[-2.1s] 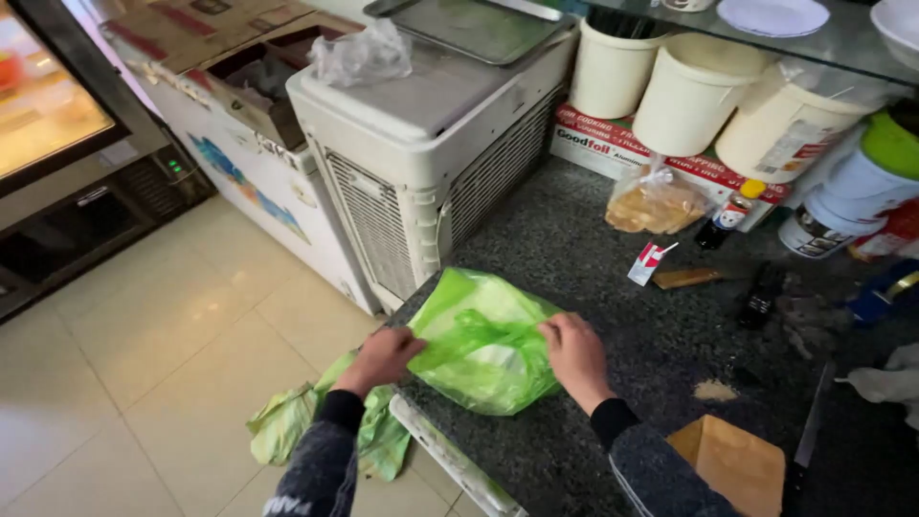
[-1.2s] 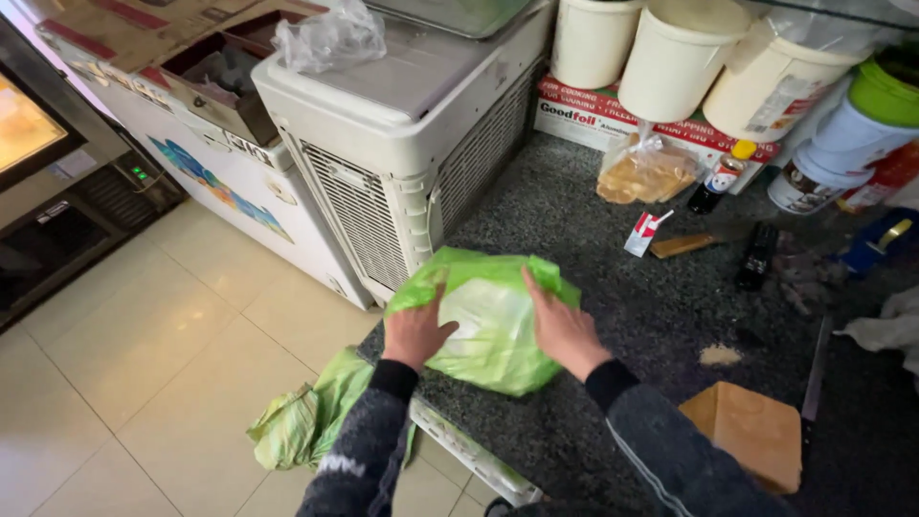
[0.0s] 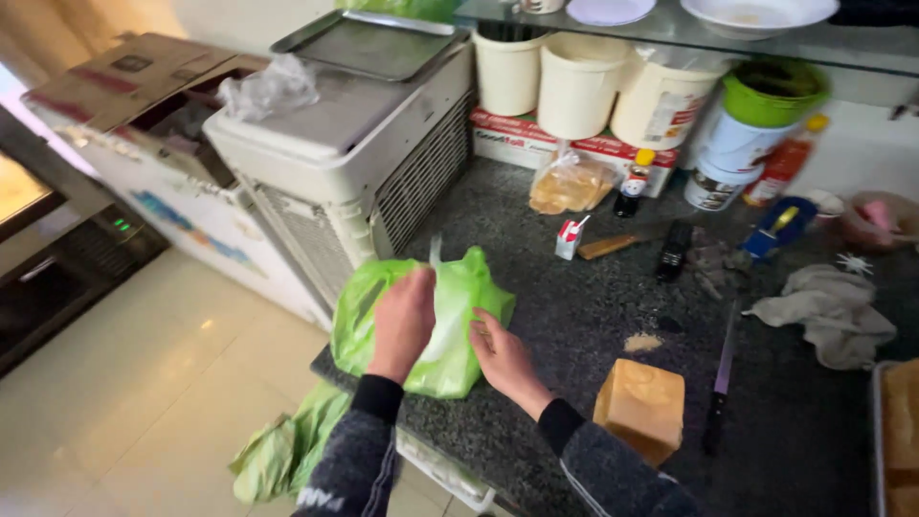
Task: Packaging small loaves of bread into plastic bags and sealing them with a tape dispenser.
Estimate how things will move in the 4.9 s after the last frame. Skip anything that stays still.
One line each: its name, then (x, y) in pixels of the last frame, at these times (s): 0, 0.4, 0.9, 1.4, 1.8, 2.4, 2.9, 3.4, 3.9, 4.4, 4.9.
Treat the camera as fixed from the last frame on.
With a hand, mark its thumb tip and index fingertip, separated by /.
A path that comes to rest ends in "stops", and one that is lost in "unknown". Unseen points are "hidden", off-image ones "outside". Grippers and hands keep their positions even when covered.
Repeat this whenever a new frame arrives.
clear plastic bag: (435, 258) (374, 327) (511, 453) (625, 461) (734, 480) outside outside (643, 486) (634, 444) (623, 420) (639, 417)
left hand: (429, 285)/(429, 287) (308, 372)/(266, 358) (511, 420)/(484, 354) (575, 420)/(562, 419) (707, 417)/(727, 412) (728, 484)/(721, 490) (600, 407)/(599, 417) (608, 372)/(610, 371) (610, 368)/(611, 377) (586, 402)/(585, 409) (586, 394)/(613, 393)
right hand: (472, 333)/(472, 311) (458, 324)/(445, 311) (493, 406)/(499, 416) (637, 419)/(640, 426) (792, 385)/(735, 359) (904, 426)/(889, 487) (710, 443)/(716, 471) (686, 387)/(684, 400) (676, 390)/(701, 404) (646, 445)/(651, 411) (679, 423)/(671, 408)

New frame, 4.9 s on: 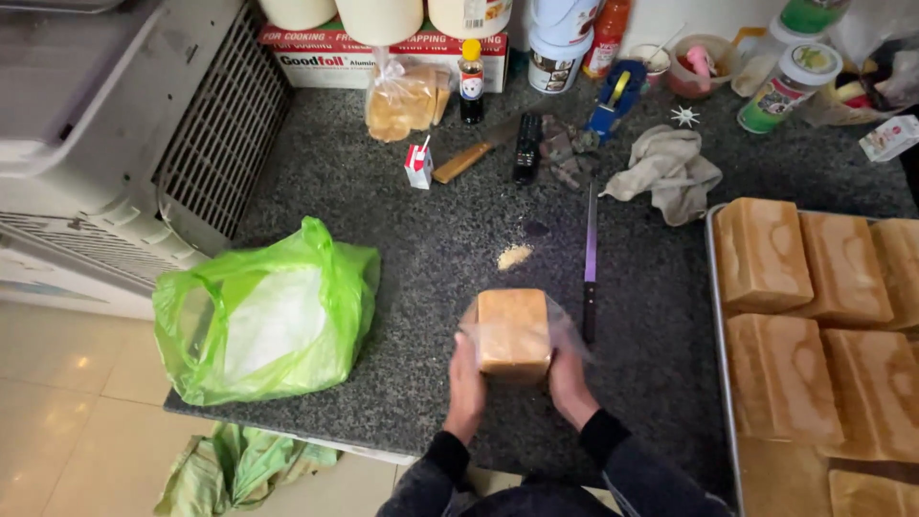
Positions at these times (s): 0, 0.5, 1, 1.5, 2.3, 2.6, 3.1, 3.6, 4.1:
small bread loaf: (513, 333) (513, 333) (513, 333) (505, 432) (562, 390) (540, 314) (543, 314) (541, 307) (535, 301)
clear plastic bag: (517, 336) (514, 337) (513, 334) (510, 430) (554, 367) (541, 308) (541, 293) (545, 292) (545, 281)
left hand: (458, 337)/(488, 321) (456, 346)/(488, 317) (462, 339)/(484, 323) (437, 463)/(437, 464) (509, 353)/(515, 350) (497, 320)/(499, 316) (532, 273)/(484, 252) (507, 281)/(496, 237) (587, 144)/(579, 92)
right hand: (554, 327)/(546, 314) (577, 317)/(547, 291) (551, 322)/(531, 311) (539, 412)/(519, 388) (606, 290)/(607, 311) (604, 301)/(608, 298) (576, 263)/(586, 234) (596, 278)/(577, 240) (616, 273)/(635, 254)

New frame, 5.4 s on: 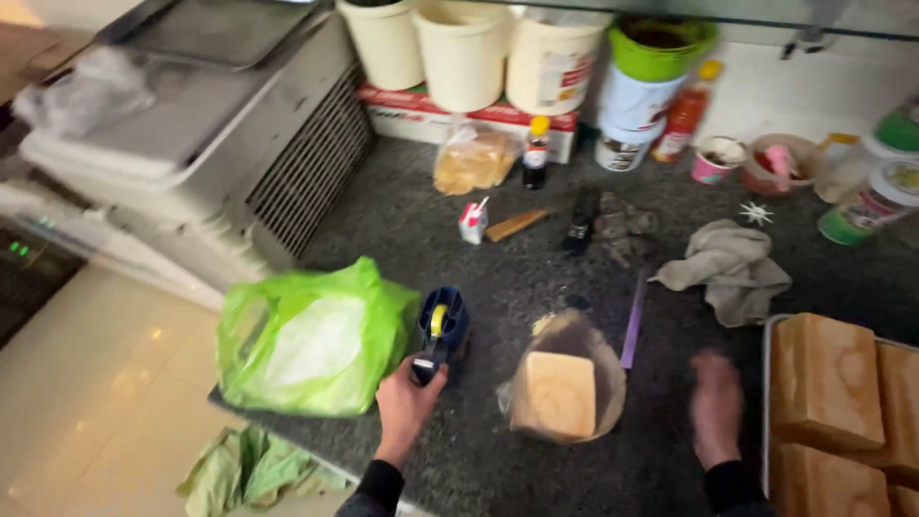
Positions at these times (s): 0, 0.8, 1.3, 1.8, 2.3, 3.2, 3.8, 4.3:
small bread loaf: (556, 395) (556, 395) (556, 395) (556, 395) (556, 395) (556, 395) (548, 386) (544, 379)
clear plastic bag: (566, 379) (566, 379) (566, 379) (566, 379) (566, 379) (566, 379) (557, 363) (550, 357)
blue tape dispenser: (441, 330) (428, 345) stops
left hand: (445, 366)/(426, 359) (314, 490)/(306, 442) (322, 472)/(314, 417) (365, 493)/(301, 418) (454, 365)/(440, 338) (499, 350)/(483, 304) (534, 385)/(500, 370) (560, 419)/(561, 393)
right hand: (707, 363)/(692, 364) (322, 417)/(259, 413) (360, 409)/(291, 418) (381, 370)/(340, 325) (669, 305)/(648, 269) (617, 369)/(629, 320) (565, 384)/(606, 371) (568, 396)/(580, 384)

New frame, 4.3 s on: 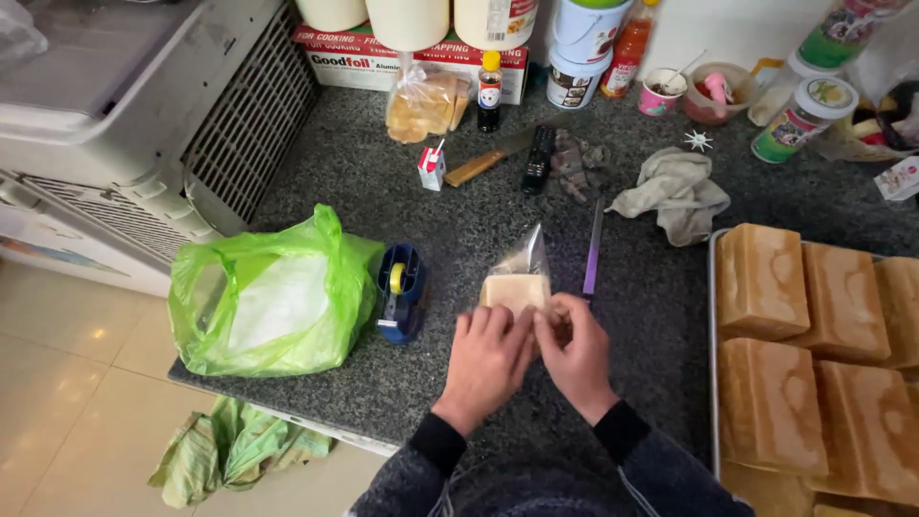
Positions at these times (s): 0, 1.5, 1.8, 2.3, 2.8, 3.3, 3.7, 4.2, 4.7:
small bread loaf: (514, 302) (520, 314) (522, 306) (516, 305) (492, 302) (485, 307) stops
clear plastic bag: (518, 281) (523, 311) (525, 303) (518, 302) (492, 302) (483, 307) stops
left hand: (532, 336)/(531, 312) (529, 292)/(542, 277) (524, 320)/(541, 294) (504, 335)/(530, 305) (465, 327)/(485, 303) (406, 314)/(390, 313) (393, 306)/(393, 312) (384, 337)/(390, 353) (379, 339)/(380, 349)
right hand: (538, 315)/(548, 303) (511, 351)/(515, 312) (518, 339)/(524, 310) (514, 341)/(532, 311) (492, 347)/(481, 287) stops

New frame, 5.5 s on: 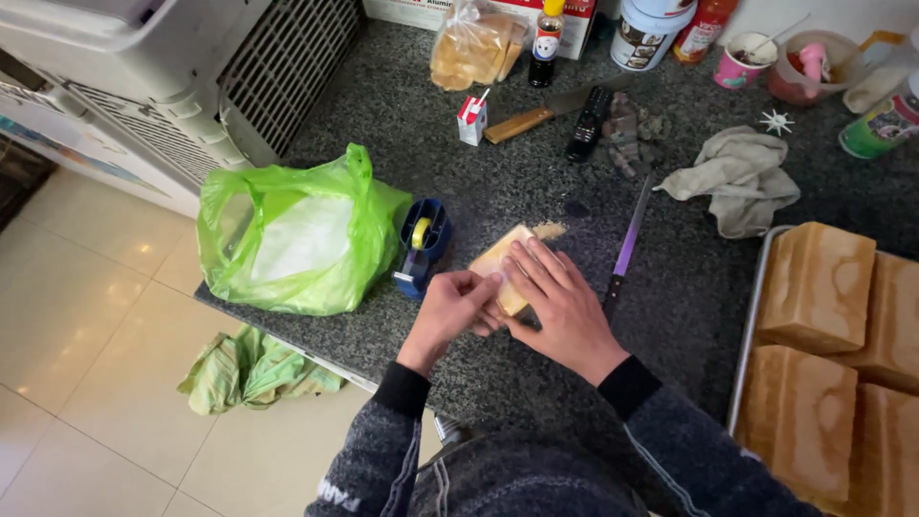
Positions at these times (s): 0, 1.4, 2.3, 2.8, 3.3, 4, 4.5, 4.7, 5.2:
small bread loaf: (507, 270) (510, 273) (602, 370) outside outside outside outside stops
clear plastic bag: (507, 270) (510, 273) (602, 365) outside outside outside outside stops
left hand: (503, 276)/(499, 300) (495, 294)/(490, 298) (573, 371)/(579, 343) outside/(684, 491) outside outside/(745, 509) outside outside outside
right hand: (505, 318)/(501, 261) (505, 319)/(494, 277) (631, 370)/(622, 344) outside outside outside outside outside outside

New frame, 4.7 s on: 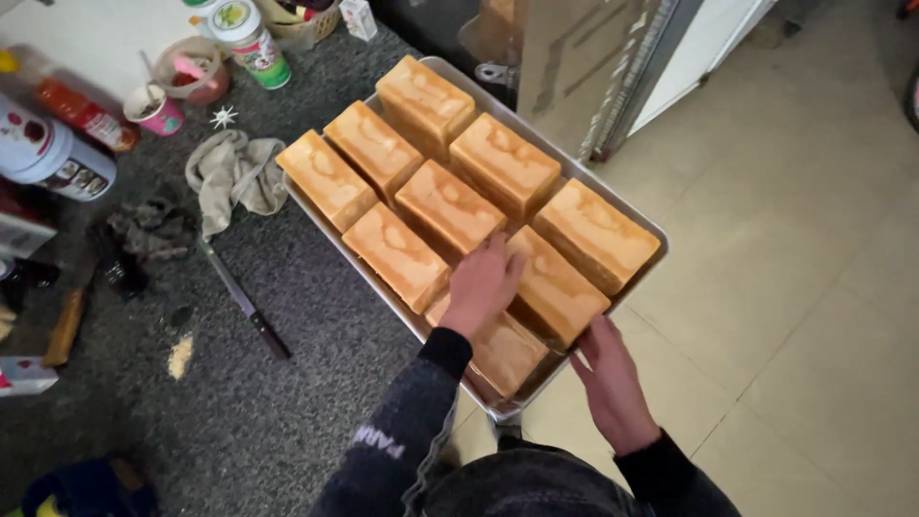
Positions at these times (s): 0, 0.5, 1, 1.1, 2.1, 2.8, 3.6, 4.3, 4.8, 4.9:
small bread loaf: (554, 287) (516, 274) (243, 426) (247, 437) (185, 427) (166, 435) (166, 435) hidden hidden hidden
left hand: (520, 253)/(507, 248) (470, 321)/(445, 255) (177, 472)/(182, 468) (176, 492)/(185, 487) (170, 487)/(132, 471) outside outside outside outside outside
right hand: (602, 315)/(584, 306) (562, 322)/(566, 270) (254, 382)/(260, 359) (260, 390)/(267, 367) (262, 393)/(256, 390) (259, 311)/(254, 314) outside outside unknown

